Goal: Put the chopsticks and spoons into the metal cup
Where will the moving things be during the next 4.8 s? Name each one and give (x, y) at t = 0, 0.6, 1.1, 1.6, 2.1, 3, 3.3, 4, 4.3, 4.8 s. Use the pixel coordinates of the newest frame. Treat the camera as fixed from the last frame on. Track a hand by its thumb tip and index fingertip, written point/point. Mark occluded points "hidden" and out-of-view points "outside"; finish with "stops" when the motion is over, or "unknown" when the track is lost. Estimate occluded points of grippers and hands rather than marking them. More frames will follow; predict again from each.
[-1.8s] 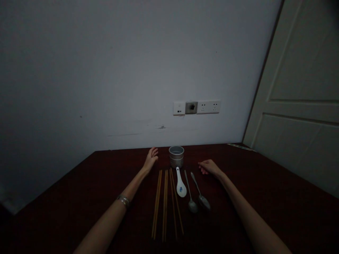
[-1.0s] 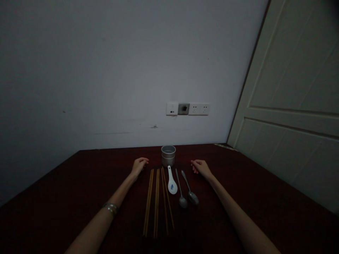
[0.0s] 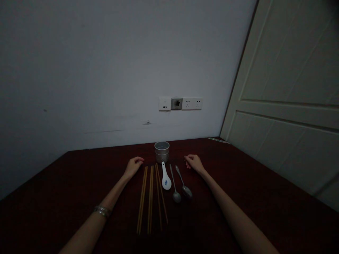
pair of wooden chopsticks: (142, 199) (142, 199) (142, 199) (142, 200) (140, 187) (159, 163) (158, 162) (154, 156) stops
left hand: (142, 162)/(144, 161) (143, 166)/(143, 166) (147, 173)/(142, 174) (149, 173)/(144, 173) (145, 160)/(142, 165) (159, 140)/(156, 144) (161, 140)/(160, 139) (164, 142)/(165, 138) (165, 144)/(168, 141) (165, 145)/(168, 140)
right hand: (184, 156)/(185, 162) (184, 156)/(185, 162) (184, 157)/(186, 162) (184, 157)/(186, 163) (184, 155)/(185, 160) (156, 159)/(154, 161) (158, 160)/(154, 160) (170, 136)/(166, 131) (166, 138)/(161, 131) (166, 137)/(160, 132)

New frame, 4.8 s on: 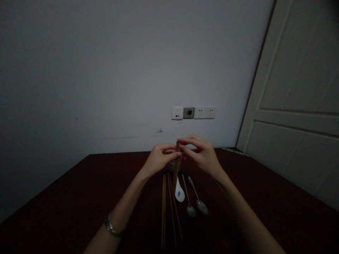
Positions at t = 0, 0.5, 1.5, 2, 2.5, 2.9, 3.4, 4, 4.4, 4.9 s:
pair of wooden chopsticks: (176, 167) (176, 169) (175, 168) (170, 165) (168, 164) (167, 165) (176, 129) (172, 142) (172, 144) (172, 145)
left hand: (181, 154)/(184, 150) (181, 155)/(184, 151) (180, 154)/(183, 150) (173, 147)/(173, 145) (170, 145)/(170, 143) (170, 147)/(170, 143) (150, 147)/(152, 148) (146, 157)/(148, 158) stops
right hand: (183, 147)/(177, 142) (186, 149)/(177, 140) (185, 150)/(178, 136) (171, 164)/(169, 160) (167, 162)/(166, 162) (166, 164)/(166, 164) (175, 126)/(176, 126) (171, 140)/(172, 141) (171, 144)/(172, 145) (171, 146)/(172, 147)

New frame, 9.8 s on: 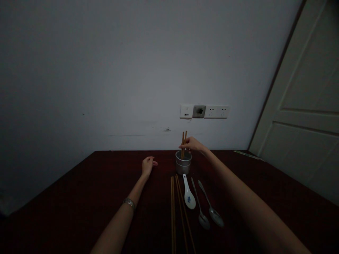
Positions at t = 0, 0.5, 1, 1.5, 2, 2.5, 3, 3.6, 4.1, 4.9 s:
pair of wooden chopsticks: (173, 214) (173, 214) (173, 214) (173, 214) (173, 214) (173, 214) (171, 213) (170, 186) (174, 186) (180, 179)
left hand: (152, 158)/(154, 158) (152, 158)/(154, 158) (153, 158)/(154, 158) (158, 161)/(159, 162) (174, 183)/(168, 184) (176, 186)/(173, 188) (175, 185)/(172, 187) (171, 159)/(168, 164) (175, 159)/(171, 163) (184, 159)/(183, 158)
right hand: (179, 148)/(182, 148) (180, 146)/(181, 147) (179, 145)/(180, 146) (185, 146)/(185, 144) (208, 164)/(206, 163) (213, 172)/(210, 171) (213, 172)/(210, 171) (203, 159)/(200, 157) (172, 181)/(170, 180) (181, 181)/(174, 177)

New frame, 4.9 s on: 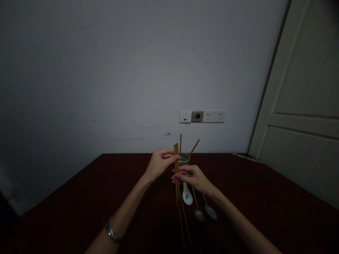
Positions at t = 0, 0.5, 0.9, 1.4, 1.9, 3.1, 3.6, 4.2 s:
pair of wooden chopsticks: (177, 175) (177, 176) (177, 177) (177, 177) (171, 149) (178, 143) (179, 146) (180, 146)
left hand: (179, 156)/(179, 156) (181, 158)/(182, 157) (181, 159)/(182, 158) (180, 160)/(182, 159) (171, 133)/(170, 134) (180, 133)/(180, 134) (181, 138)/(180, 139) (182, 141)/(180, 140)
right hand: (177, 175)/(172, 173) (186, 150)/(182, 145) (182, 150)/(178, 148) (181, 152)/(177, 149) (215, 153)/(212, 150) (220, 172)/(218, 173) stops

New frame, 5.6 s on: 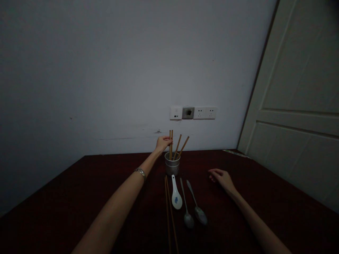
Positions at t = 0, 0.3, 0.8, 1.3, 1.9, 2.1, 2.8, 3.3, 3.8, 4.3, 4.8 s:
pair of wooden chopsticks: (170, 212) (170, 212) (170, 212) (170, 212) (170, 212) (171, 212) (169, 212) (167, 192) (163, 182) (164, 183) (165, 180)
left hand: (173, 141)/(172, 139) (173, 143)/(172, 140) (171, 143)/(167, 138) (154, 160)/(155, 164) (168, 183)/(163, 183) (168, 184)/(164, 182) (168, 181)/(165, 181) (167, 160)/(163, 165) (162, 156)/(158, 161) (166, 152)/(167, 153) (170, 160)/(173, 159)
right hand: (210, 171)/(208, 172) (210, 172)/(208, 172) (210, 172)/(209, 173) (209, 172)/(208, 173) (209, 173)/(207, 173) (209, 173)/(207, 173) (208, 173)/(207, 174) (189, 166)/(185, 164) (155, 178)/(158, 183) (160, 180)/(156, 180) (181, 154)/(176, 150)

